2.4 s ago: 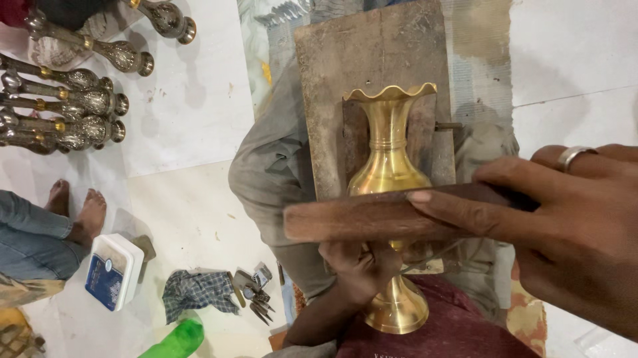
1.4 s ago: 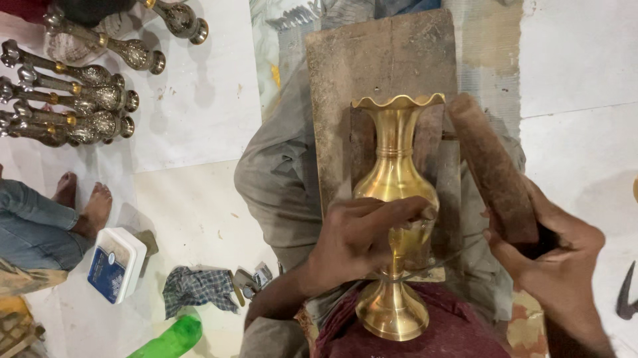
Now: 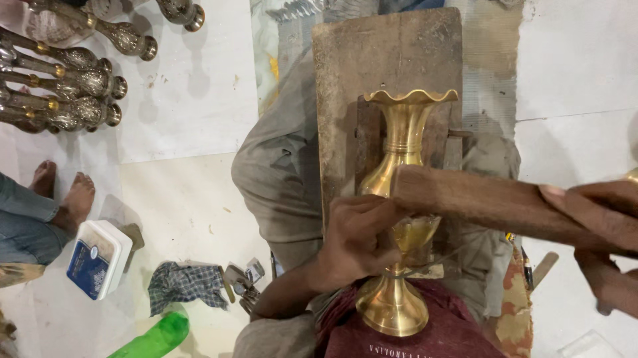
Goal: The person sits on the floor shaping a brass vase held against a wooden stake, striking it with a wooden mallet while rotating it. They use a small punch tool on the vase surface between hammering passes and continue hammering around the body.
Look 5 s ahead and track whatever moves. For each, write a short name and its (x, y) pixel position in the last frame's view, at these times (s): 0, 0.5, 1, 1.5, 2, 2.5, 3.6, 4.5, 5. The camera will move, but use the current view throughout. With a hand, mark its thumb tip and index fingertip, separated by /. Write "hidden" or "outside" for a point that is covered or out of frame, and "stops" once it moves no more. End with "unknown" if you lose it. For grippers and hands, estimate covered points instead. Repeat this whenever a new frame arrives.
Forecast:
wooden mallet stick: (508, 207) (410, 180) (397, 211) (372, 221) (383, 210) (498, 186) (502, 267) (489, 305) (545, 327)
small metal punch: hidden hidden hidden hidden hidden (431, 206) (465, 249) (454, 265) (456, 250)
left hand: (413, 240)/(420, 198) (386, 225)/(393, 207) (385, 227)/(385, 208) (390, 230)/(388, 211) (382, 225)/(381, 213) (416, 248)/(429, 195) (427, 222)/(480, 244) (441, 234)/(466, 253) (423, 226)/(467, 245)
right hand: (576, 239)/(554, 197) (520, 205)/(444, 164) (501, 225)/(413, 187) (487, 235)/(398, 201) (503, 231)/(431, 185) (476, 235)/(509, 187) (467, 294)/(506, 263) (474, 299)/(486, 298) (496, 303)/(507, 310)

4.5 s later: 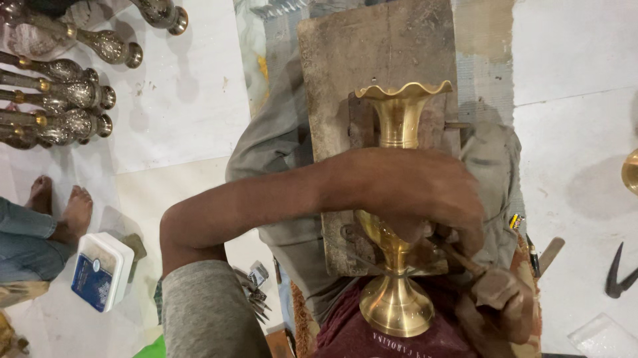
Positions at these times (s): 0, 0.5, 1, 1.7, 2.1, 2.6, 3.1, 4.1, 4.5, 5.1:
wooden mallet stick: (495, 293) (553, 312) (538, 237) (539, 201) (429, 332) (448, 311) (492, 252) (551, 236) (542, 260) (565, 290)
small metal punch: (459, 258) (459, 242) (437, 195) (391, 189) (328, 196) (385, 187) (458, 153) (463, 203) (468, 216) (464, 225)
brass vase with wavy rim: (399, 234) (399, 234) (399, 234) (399, 234) (420, 195) (408, 201) (403, 222) stops
left hand: (443, 226)/(470, 245) (424, 219)/(470, 237) (415, 211)/(448, 178) (376, 189)/(384, 175) (334, 202)/(326, 183) (395, 204)/(392, 179) (431, 180)/(464, 137) (429, 191)/(473, 195) (427, 204)/(475, 208) (430, 202)/(478, 218)
right hand: (481, 287)/(492, 286) (503, 291)/(515, 297) (524, 281)/(559, 242) (563, 280)/(575, 223) (468, 329)/(459, 307) (462, 312)/(465, 284) (466, 283)/(476, 275) (517, 273)/(545, 247) (489, 289)/(524, 257) (493, 296)/(516, 272)

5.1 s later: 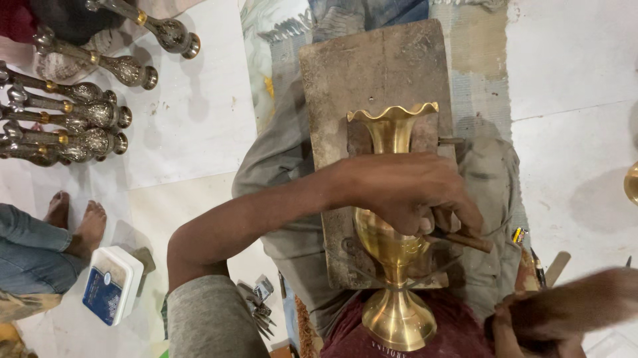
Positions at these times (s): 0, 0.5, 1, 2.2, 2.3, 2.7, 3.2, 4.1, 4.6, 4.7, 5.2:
wooden mallet stick: (573, 306) (546, 232) (496, 171) (558, 191) (531, 224) (532, 272) (497, 295) (519, 250) (507, 230) (590, 214) (464, 188)
small metal punch: (465, 240) (444, 214) (408, 197) (442, 206) (445, 213) (453, 233) (452, 257) (427, 228) (429, 223) (430, 222) (403, 213)
left hand: (430, 216)/(478, 232) (400, 218)/(452, 205) (388, 224)/(408, 177) (400, 228)/(445, 192) (400, 225)/(449, 200) (409, 222)/(462, 225) (431, 229)/(465, 248) (421, 249)/(445, 212) (407, 238)/(436, 207) (413, 247)/(432, 204) (382, 234)/(399, 205)
right hand: (500, 313)/(523, 287) (533, 278)/(542, 254) (576, 202)/(541, 141) (524, 249)/(537, 212) (526, 262)/(540, 222) (503, 301)/(532, 264) (483, 305)/(513, 282) (569, 279)/(561, 272) (591, 271)/(580, 262) (594, 267)/(574, 256) (592, 228)/(513, 172)

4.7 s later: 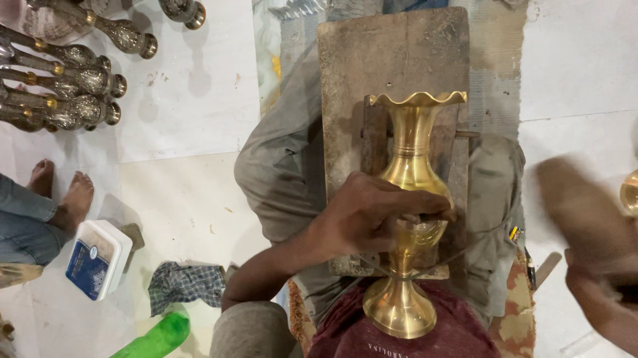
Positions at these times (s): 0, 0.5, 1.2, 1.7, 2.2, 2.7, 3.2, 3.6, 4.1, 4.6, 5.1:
wooden mallet stick: (586, 219) (470, 184) (489, 171) (509, 197) (605, 268) (534, 290) (531, 297) (574, 271) (528, 213) (504, 148) (622, 188)
small metal punch: (437, 216) (410, 205) (417, 194) (442, 209) (464, 222) (475, 242) (476, 258) (474, 232) (449, 218) (424, 204) (455, 208)
left hand: (417, 239)/(441, 198) (386, 224)/(408, 197) (418, 215)/(419, 177) (406, 230)/(442, 191) (424, 210)/(477, 213) (443, 217)/(485, 234) (459, 235)/(489, 253) (441, 220)/(479, 220) (415, 235)/(425, 204) (420, 208)/(428, 192) (419, 225)/(454, 195)
right hand: (583, 270)/(567, 258) (592, 232)/(522, 172) (493, 232)/(508, 176) (532, 259)/(543, 208) (571, 299)/(559, 296) (511, 320)/(543, 301) (510, 316)/(533, 310) (586, 314)/(569, 306) (590, 262)/(569, 226) (540, 211)/(535, 140) (547, 257)/(574, 221)

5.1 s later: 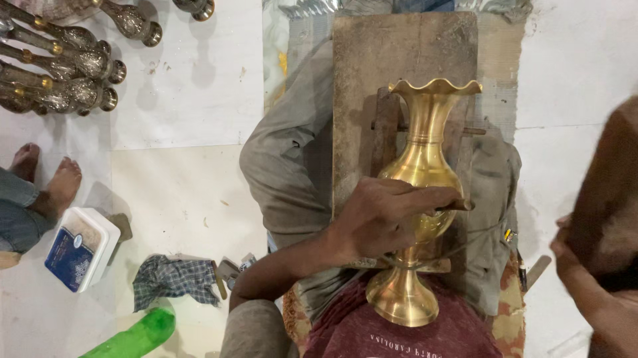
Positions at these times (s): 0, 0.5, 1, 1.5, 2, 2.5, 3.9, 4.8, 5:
wooden mallet stick: (608, 194) (534, 247) (566, 316) (538, 315) (594, 281) (582, 196) (519, 175) (569, 287) (569, 305)
small metal punch: (456, 205) (457, 217) (473, 242) (469, 257) (476, 233) (439, 210) (430, 177) (482, 229) (487, 243)
left hand: (419, 222)/(456, 191) (438, 218)/(475, 204) (444, 215)/(495, 240) (453, 237)/(482, 253) (452, 244)/(478, 224) (418, 224)/(437, 203) (402, 203)/(434, 161) (445, 220)/(493, 222) (446, 223)/(490, 233)
right hand: (538, 259)/(563, 224) (545, 298)/(568, 266) (512, 307)/(533, 296) (519, 313)/(531, 316) (585, 291)/(604, 278) (582, 249)/(579, 212) (524, 235)/(553, 187) (590, 309)/(617, 294) (586, 325)/(604, 313)

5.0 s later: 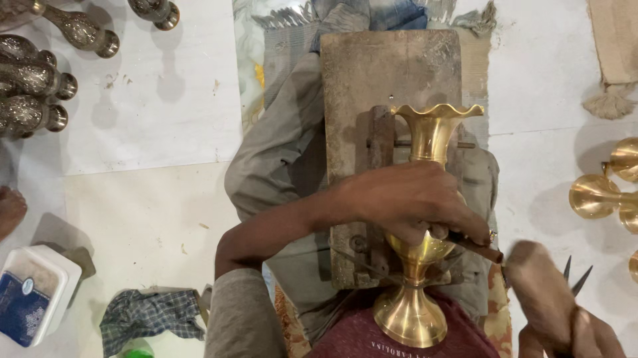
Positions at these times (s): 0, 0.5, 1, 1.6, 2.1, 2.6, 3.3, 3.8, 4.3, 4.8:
wooden mallet stick: (540, 293) (516, 264) (556, 254) (405, 341) (467, 272) (536, 209) (511, 222) (478, 249) (495, 289) (472, 275)
small metal punch: (476, 248) (477, 218) (469, 210) (385, 203) (438, 220) (431, 210) (437, 210) (439, 225) (441, 245) (445, 249)
brass vase with wavy rim: (423, 235) (423, 235) (423, 235) (424, 213) (431, 219) stops
left hand: (435, 231)/(478, 237) (443, 214)/(488, 208) (425, 203)/(468, 196) (396, 220)/(395, 202) (432, 249)/(440, 203) (388, 221)/(432, 199) (407, 220)/(440, 202) (406, 230)/(453, 221) (415, 241)/(451, 241) (415, 241)/(454, 246)
right hand: (557, 310)/(570, 297) (495, 306)/(520, 266) (549, 291)/(574, 256) (440, 355)/(440, 312) (447, 302)/(453, 284) (501, 269)/(524, 229) (502, 259)/(503, 255) (475, 277)/(490, 261) (451, 276)/(468, 275) (461, 282)/(474, 290)

